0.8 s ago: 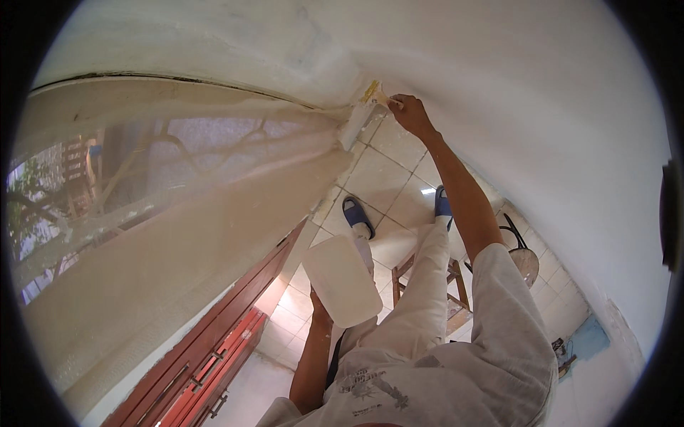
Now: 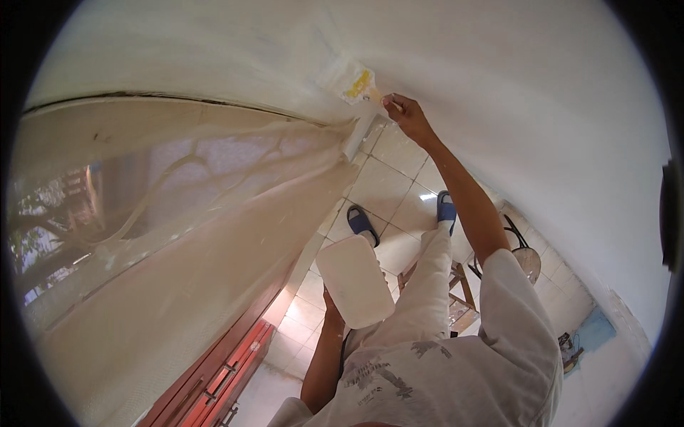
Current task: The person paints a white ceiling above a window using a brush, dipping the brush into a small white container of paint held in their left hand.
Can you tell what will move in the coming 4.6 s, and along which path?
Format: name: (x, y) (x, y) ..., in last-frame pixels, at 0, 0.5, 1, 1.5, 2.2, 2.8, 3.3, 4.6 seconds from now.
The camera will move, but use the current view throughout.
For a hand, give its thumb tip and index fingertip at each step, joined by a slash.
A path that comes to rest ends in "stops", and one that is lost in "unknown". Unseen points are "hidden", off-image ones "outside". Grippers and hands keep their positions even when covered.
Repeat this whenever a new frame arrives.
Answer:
paintbrush with yellow band: (360, 84) (375, 107) (344, 50) (366, 104) (334, 32) (370, 98) (316, 26) outside
left hand: (327, 277)/(356, 261) (327, 285)/(348, 271) (329, 275)/(352, 258) (319, 282)/(336, 267) (332, 271)/(349, 255) (329, 289)/(342, 272) unknown
right hand: (384, 103)/(382, 105) (387, 114)/(390, 117) (389, 74)/(387, 83) (383, 113)/(387, 114) (386, 63)/(385, 73) (383, 105)/(390, 109) (372, 44)/(381, 57) (384, 19)/(377, 44)

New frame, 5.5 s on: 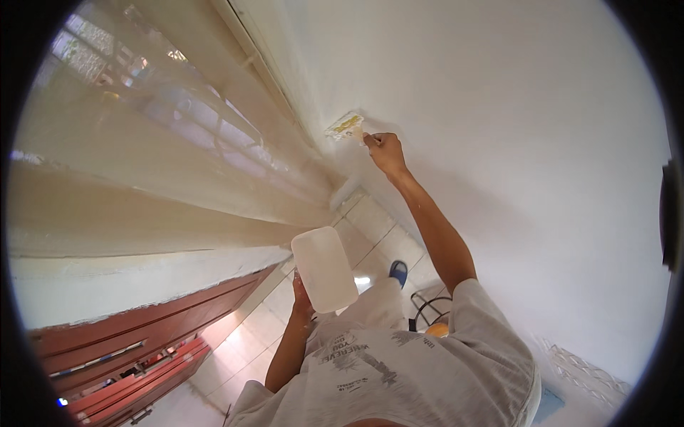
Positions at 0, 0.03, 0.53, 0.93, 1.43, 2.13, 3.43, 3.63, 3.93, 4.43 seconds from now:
paintbrush with yellow band: (348, 126) (348, 119) (350, 124) (356, 160) (349, 97) (351, 148) (356, 112) (362, 72) (371, 133) (414, 199)
white plastic paint container: (324, 269) (325, 266) (322, 262) (331, 269) (335, 252) (330, 256) (328, 243) (325, 232) (323, 238) (342, 227)
left hand: (300, 264)/(317, 253) (301, 261)/(319, 250) (293, 268)/(311, 256) (304, 274)/(317, 262) (307, 256)/(327, 241) (298, 264)/(315, 250) (298, 245)/(317, 231) (299, 235)/(320, 224) (294, 240)/(313, 229) (312, 225)/(333, 215)
right hand: (365, 136)/(369, 147) (366, 130)/(370, 143) (361, 145)/(364, 150) (365, 166)/(370, 172) (369, 126)/(368, 143) (356, 155)/(363, 165) (372, 125)/(378, 143) (384, 101)/(387, 124) (382, 148)/(385, 151) (427, 232)/(420, 231)

